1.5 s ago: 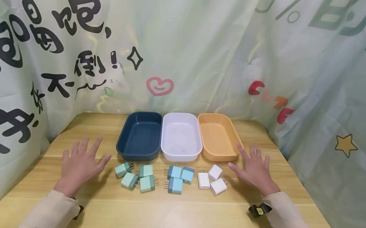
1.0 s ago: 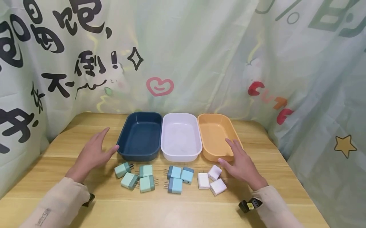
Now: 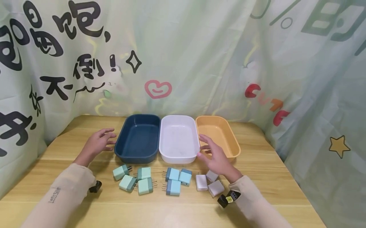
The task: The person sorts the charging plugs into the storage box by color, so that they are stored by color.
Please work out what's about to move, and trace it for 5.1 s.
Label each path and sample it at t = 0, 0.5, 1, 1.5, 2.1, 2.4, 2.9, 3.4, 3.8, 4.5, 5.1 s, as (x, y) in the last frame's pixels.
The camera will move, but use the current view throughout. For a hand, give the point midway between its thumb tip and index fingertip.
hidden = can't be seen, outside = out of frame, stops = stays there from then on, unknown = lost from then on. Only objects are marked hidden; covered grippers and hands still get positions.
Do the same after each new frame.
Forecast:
left hand: (115, 130) (119, 133) (120, 138) stops
right hand: (201, 145) (189, 144) (180, 146) (173, 150) (165, 155) (161, 158) (154, 165) (151, 167) (150, 169) (148, 172) (150, 173)

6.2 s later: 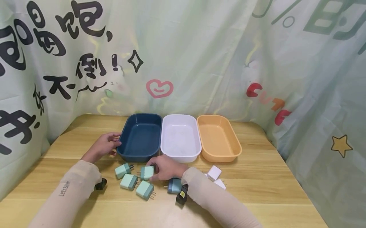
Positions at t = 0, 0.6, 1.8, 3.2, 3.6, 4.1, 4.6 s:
mint green charging plug: (147, 172) (147, 172) (145, 162) (141, 140) stops
right hand: (150, 175) (151, 174) (150, 163) (145, 142) (145, 139) stops

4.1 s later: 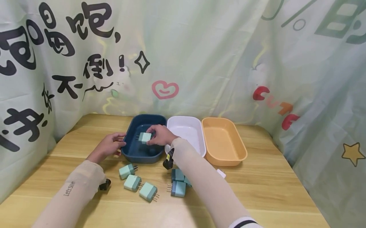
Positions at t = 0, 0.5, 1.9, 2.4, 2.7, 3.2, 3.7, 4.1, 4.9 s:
mint green charging plug: (145, 137) (144, 138) (147, 145) stops
right hand: (149, 139) (148, 139) (152, 141) (153, 150) (153, 156) (151, 170) (151, 183) (151, 188) (151, 193)

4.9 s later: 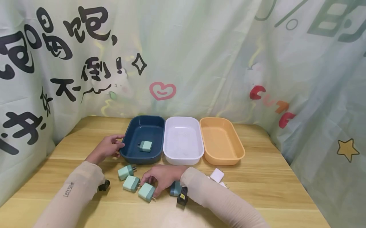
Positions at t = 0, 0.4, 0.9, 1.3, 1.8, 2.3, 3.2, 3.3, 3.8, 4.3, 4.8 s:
mint green charging plug: (147, 192) (147, 191) (147, 184) (145, 179) (143, 171) (142, 162) (140, 145) (139, 144) (139, 137) (141, 134) (141, 134)
right hand: (150, 193) (150, 193) (150, 187) (149, 182) (147, 174) (145, 165) (143, 147) (143, 146) (142, 139) (144, 136) (144, 135)

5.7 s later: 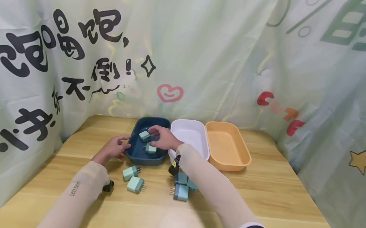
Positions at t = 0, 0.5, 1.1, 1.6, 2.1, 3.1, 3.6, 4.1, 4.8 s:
mint green charging plug: (136, 184) (136, 184) (136, 184) (136, 184) (135, 184) (137, 184) (138, 181) (138, 175) (140, 167)
right hand: (151, 137) (151, 148) (148, 166) (144, 180) (141, 186) (143, 185) (143, 182) (144, 177) (145, 169)

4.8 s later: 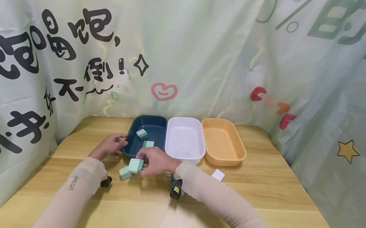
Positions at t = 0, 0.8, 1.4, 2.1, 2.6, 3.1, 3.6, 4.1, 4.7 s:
mint green charging plug: (136, 165) (140, 151) (143, 140) (148, 133) (150, 132) (149, 136) (153, 135) stops
right hand: (141, 167) (145, 153) (147, 142) (152, 135) (154, 134) (154, 132) (152, 136) (146, 145) (137, 158)

